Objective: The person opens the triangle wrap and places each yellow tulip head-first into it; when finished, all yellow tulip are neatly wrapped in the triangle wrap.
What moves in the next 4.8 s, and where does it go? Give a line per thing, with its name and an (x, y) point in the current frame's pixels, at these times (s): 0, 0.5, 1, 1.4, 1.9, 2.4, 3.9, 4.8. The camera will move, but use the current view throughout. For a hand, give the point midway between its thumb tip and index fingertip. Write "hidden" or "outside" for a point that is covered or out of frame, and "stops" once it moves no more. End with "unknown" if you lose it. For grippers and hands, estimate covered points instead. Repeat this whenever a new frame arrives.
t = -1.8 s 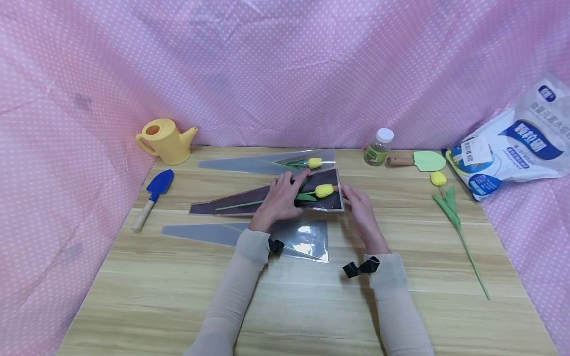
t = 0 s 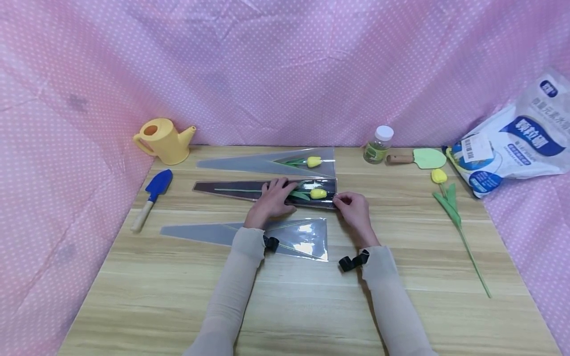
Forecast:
left hand: (295, 196) (296, 193) (294, 193) (294, 217) (295, 247) (297, 256) (309, 228) (307, 234)
right hand: (334, 200) (336, 196) (344, 208) (337, 230) (327, 244) (325, 241) (326, 208) (317, 214)

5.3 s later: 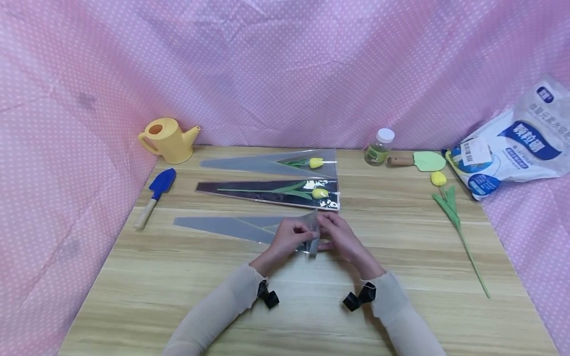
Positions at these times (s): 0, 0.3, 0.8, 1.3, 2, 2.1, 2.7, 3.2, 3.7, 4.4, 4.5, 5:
yellow tulip: (455, 221) (455, 221) (455, 221) (455, 221) (455, 221) (455, 221) (455, 221) (455, 221) (455, 221) (454, 221) (453, 219) (446, 210)
right hand: (316, 217) (315, 219) (323, 223) (329, 228) (331, 227) (330, 226) (389, 204) (460, 218) (467, 235) (459, 237) (453, 237) (438, 225)

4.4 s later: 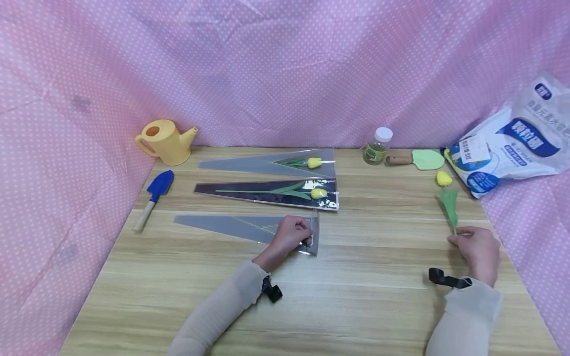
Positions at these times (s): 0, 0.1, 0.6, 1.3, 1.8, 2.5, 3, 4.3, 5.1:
yellow tulip: (453, 220) (452, 218) (445, 209) (431, 207) (425, 203) (408, 197) (389, 197) (398, 207) (376, 214)
left hand: (309, 235) (309, 235) (309, 235) (309, 236) (309, 235) (309, 235) (309, 235) (315, 226) (324, 224)
right hand: (458, 236) (452, 236) (437, 224) (419, 214) (411, 208) (393, 200) (370, 202) (373, 209) (355, 216)

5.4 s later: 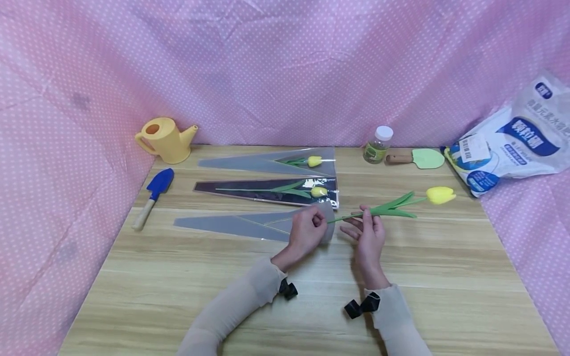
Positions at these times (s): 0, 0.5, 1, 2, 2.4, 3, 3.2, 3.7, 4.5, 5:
yellow tulip: (376, 211) (373, 213) (361, 215) (354, 212) (348, 213) (338, 215) (337, 215) (332, 215) (325, 216) (319, 215)
right hand: (363, 209) (366, 210) (354, 213) (362, 208) (356, 211) (347, 213) (345, 213) (349, 212) (346, 213) (343, 213)

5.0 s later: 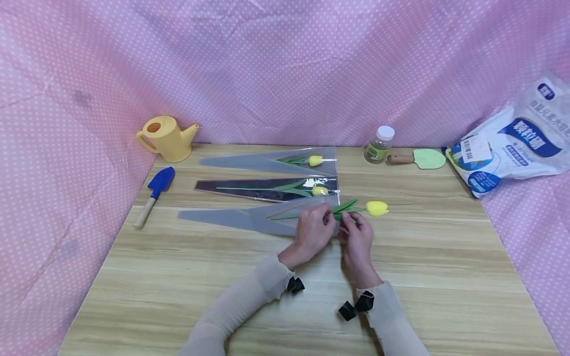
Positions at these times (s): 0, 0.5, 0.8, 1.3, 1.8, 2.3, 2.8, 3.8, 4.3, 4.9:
yellow tulip: (320, 215) (317, 215) (311, 214) (310, 215) (303, 215) (301, 216) (305, 216) (301, 210) (296, 211) (290, 214)
left hand: (332, 217) (332, 217) (332, 216) (332, 217) (333, 217) (336, 213) (309, 211) (290, 210) stops
right hand: (344, 212) (352, 212) (345, 211) (350, 211) (340, 210) (341, 210) (345, 208) (355, 201) (352, 201) (348, 211)

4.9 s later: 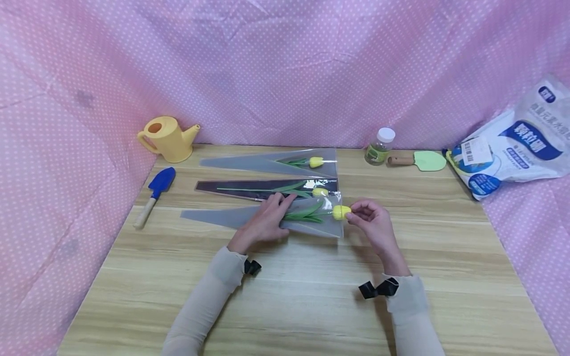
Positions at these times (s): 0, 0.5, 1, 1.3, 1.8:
yellow tulip: (290, 216) (284, 215) (278, 216) (275, 217) hidden
right hand: (348, 213) (345, 210) (339, 212) (333, 216) unknown

